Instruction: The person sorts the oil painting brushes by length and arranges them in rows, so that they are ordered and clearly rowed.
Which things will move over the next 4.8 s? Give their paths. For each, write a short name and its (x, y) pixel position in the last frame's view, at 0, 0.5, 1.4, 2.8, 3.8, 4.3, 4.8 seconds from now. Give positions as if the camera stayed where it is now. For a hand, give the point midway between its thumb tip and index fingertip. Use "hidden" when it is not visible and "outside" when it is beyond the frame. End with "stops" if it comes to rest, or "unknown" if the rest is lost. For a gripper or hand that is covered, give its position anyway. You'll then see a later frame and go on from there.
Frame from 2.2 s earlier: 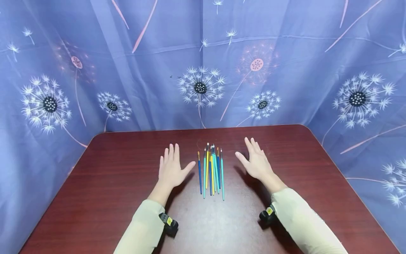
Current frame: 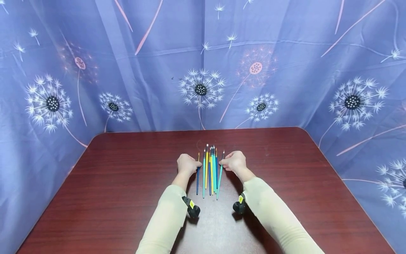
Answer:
short blue paintbrush: (198, 174) (198, 175) (199, 169) (188, 172) (170, 170) (162, 172) (158, 173)
long teal paintbrush: (221, 174) (223, 174) (224, 174) (233, 174) (244, 173) (251, 172) (257, 171)
left hand: (201, 163) (200, 163) (200, 165) (189, 162) (170, 162) (163, 164) (159, 165)
right hand: (224, 162) (224, 161) (226, 159) (234, 158) (245, 157) (252, 157) (258, 156)

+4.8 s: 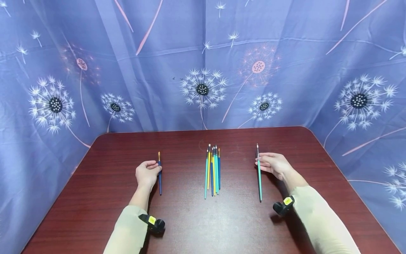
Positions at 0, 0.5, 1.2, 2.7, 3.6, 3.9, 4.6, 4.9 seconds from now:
long teal paintbrush: (259, 172) (261, 173) (262, 173) (265, 174) (257, 174) (257, 174) (247, 174) (243, 173)
left hand: (161, 165) (158, 165) (156, 165) (178, 159) (201, 162) (205, 163) stops
right hand: (261, 156) (263, 157) (265, 157) (265, 159) (264, 159) (264, 159) (251, 161) (244, 164)

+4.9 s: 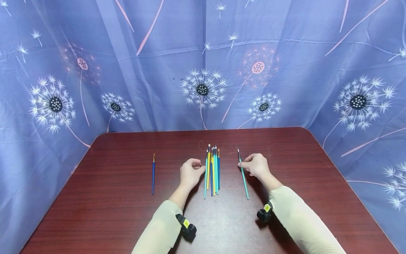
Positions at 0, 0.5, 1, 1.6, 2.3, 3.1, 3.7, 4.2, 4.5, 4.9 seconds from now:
long teal paintbrush: (243, 174) (249, 174) (262, 174) (270, 175) stops
right hand: (244, 164) (250, 165) (262, 163) (270, 163) stops

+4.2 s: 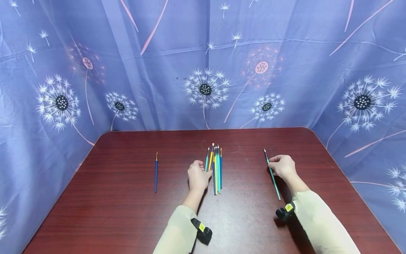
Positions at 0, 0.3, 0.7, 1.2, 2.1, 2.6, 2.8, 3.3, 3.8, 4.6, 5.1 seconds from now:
long teal paintbrush: (272, 174) (272, 174) (272, 174) (272, 174) (271, 174) (264, 174) (264, 174) (264, 174) (260, 174) (263, 175) (263, 175)
yellow paintbrush: (210, 166) (207, 165) (207, 166) (207, 166) (204, 166) (203, 165) (203, 165) (200, 165) (199, 165) (195, 164) (190, 164)
left hand: (209, 167) (208, 166) (208, 167) (208, 166) (205, 165) (204, 165) (204, 165) (201, 165) (200, 164) (196, 164) (191, 164)
right hand: (272, 163) (272, 163) (272, 163) (272, 163) (272, 160) (252, 158) (243, 159) (233, 160) (250, 160) (265, 164) (261, 164)

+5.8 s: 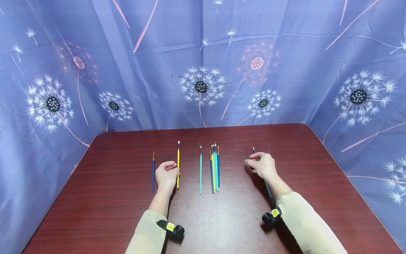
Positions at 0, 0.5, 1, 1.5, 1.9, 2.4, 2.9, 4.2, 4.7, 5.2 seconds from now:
left hand: (179, 166) (175, 167) (174, 168) (174, 167) (175, 167) (183, 163) (197, 163) (203, 164) stops
right hand: (250, 160) (240, 161) (229, 160) (224, 158) (224, 158) (223, 158) (224, 159) (220, 160) stops

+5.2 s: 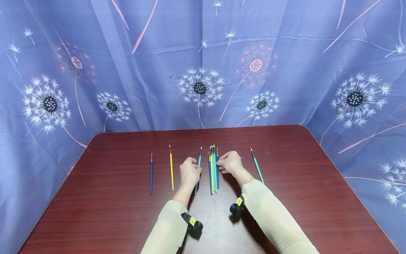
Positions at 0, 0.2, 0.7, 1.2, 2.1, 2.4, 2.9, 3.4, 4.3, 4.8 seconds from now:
dark blue paintbrush: (218, 168) (219, 168) (220, 169) (221, 169) (222, 166) (219, 168) (215, 170) (204, 171) (180, 173) (168, 174)
left hand: (200, 165) (200, 165) (200, 165) (200, 165) (201, 165) (200, 166) (186, 166) (172, 166) (152, 167) (147, 168)
right hand: (220, 163) (220, 163) (221, 165) (222, 165) (223, 161) (220, 159) (215, 161) (205, 164) (181, 164) (169, 164)

